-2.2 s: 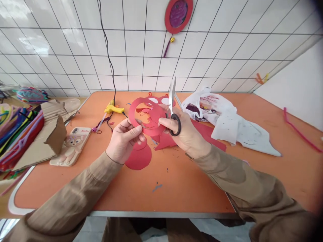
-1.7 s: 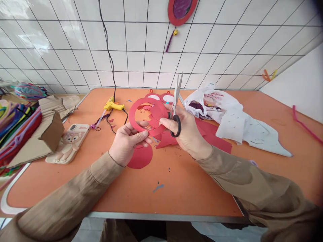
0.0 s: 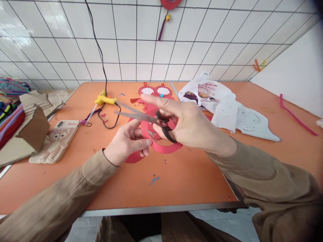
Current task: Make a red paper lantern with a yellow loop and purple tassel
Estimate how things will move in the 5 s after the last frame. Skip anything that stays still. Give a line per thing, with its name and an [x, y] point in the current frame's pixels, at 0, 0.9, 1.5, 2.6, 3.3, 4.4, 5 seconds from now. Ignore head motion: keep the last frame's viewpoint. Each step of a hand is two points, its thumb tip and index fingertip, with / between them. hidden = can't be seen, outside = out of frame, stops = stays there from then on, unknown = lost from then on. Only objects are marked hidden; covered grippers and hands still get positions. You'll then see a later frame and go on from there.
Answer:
black-handled scissors: [150, 120] [165, 99] [168, 95] [169, 120] [178, 89] [164, 126] [158, 130]
red paper ring: [161, 132] [142, 115] [142, 112] [138, 113] [147, 114] [141, 115] [148, 115]
left hand: [159, 145]/[156, 127] [147, 126]/[140, 125] [151, 129]/[143, 128] [144, 125]/[142, 130] [155, 135]/[151, 134] [144, 127]/[142, 130] [150, 130]/[142, 132]
right hand: [155, 125]/[140, 96] [154, 110]/[157, 102] [155, 111]/[153, 91] [158, 134]/[164, 121] [159, 108]/[162, 99] [164, 146]/[181, 132] [159, 143]/[174, 135]

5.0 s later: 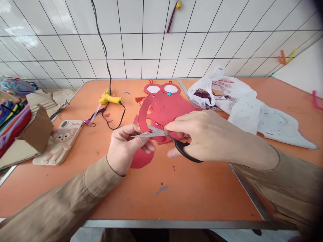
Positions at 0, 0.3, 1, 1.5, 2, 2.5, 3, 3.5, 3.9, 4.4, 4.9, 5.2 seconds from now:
black-handled scissors: [167, 133] [163, 132] [161, 132] stops
red paper ring: [155, 117] [153, 118] [150, 118] [152, 117] [149, 118] [148, 118] stops
left hand: [158, 135]/[148, 136] [155, 133]/[145, 134] [155, 134]/[149, 133] [156, 135]/[150, 132] [155, 135]/[151, 132] [156, 134]/[152, 131] [155, 134]/[151, 130] [155, 134]/[152, 131] [155, 134]/[152, 133] stops
right hand: [166, 148]/[185, 140] [161, 147]/[174, 140] unknown

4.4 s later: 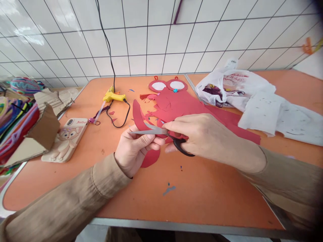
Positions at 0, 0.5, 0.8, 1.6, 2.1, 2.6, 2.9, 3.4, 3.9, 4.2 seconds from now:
black-handled scissors: [166, 132] [166, 132] [166, 132] [181, 118] [187, 95] [192, 92] [196, 90] [192, 92] [199, 86] [171, 128]
red paper ring: [152, 118] [152, 117] [153, 116] [152, 112] [156, 116] [159, 116] [158, 113] [154, 113] [150, 116] [148, 113]
left hand: [162, 135]/[159, 133] [162, 134]/[159, 132] [162, 134]/[160, 132] [158, 130]/[155, 129] [157, 129]/[152, 130] [161, 133]/[157, 131] [159, 131]/[154, 131] [161, 133]/[158, 133] [159, 131]/[155, 132] [159, 130]/[155, 130]
right hand: [170, 136]/[177, 138] [169, 137]/[176, 138] [166, 139]/[178, 138] [177, 138]/[203, 129] [171, 115]/[171, 98] unknown

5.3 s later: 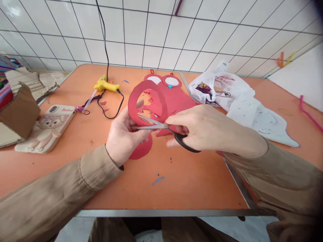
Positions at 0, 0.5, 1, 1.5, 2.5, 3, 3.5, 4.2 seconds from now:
red paper ring: [148, 106] [147, 107] [149, 102] [147, 104] [146, 98] [144, 100] [145, 104] [146, 104]
left hand: [159, 128]/[143, 102] [157, 128]/[146, 103] [158, 124]/[146, 106] [157, 123]/[145, 104] [154, 120]/[146, 113] [156, 123]/[151, 119] [156, 124]/[155, 124] [158, 127]/[156, 125]
right hand: [166, 141]/[187, 133] [167, 142]/[187, 132] [166, 139]/[183, 132] [164, 138]/[182, 129] [163, 137]/[187, 126] [167, 135]/[179, 128] [171, 131]/[182, 127] [169, 131]/[182, 129]

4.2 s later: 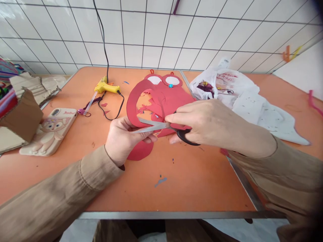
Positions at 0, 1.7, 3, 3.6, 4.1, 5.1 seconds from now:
red paper ring: [146, 105] [145, 112] [147, 110] [146, 112] [146, 111] [156, 114]
left hand: [158, 128]/[157, 126] [160, 128]/[154, 126] [160, 130]/[156, 127] [161, 129]/[157, 128] [161, 129]/[156, 129] [157, 129]/[144, 122]

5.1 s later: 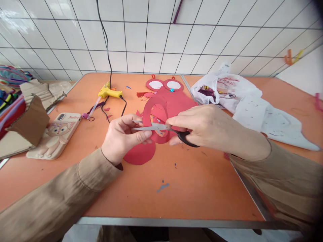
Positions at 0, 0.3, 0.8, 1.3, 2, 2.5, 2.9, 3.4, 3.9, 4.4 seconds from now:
black-handled scissors: [168, 127] [167, 129] [165, 133] [166, 132] [167, 131] [173, 127] [180, 123] [168, 122] [182, 90] [189, 98]
red paper ring: [158, 119] [157, 117] [149, 121] [149, 122] [154, 120] [152, 116] [151, 111] [145, 109] [147, 109] [145, 111]
left hand: [159, 133]/[146, 127] [158, 134]/[150, 130] [160, 136]/[153, 136] [159, 135]/[153, 135] [157, 133]/[153, 134] [154, 128]/[147, 134] [147, 121]/[142, 128] [143, 119]/[139, 126] [151, 125]/[149, 127] [149, 125]/[148, 127]

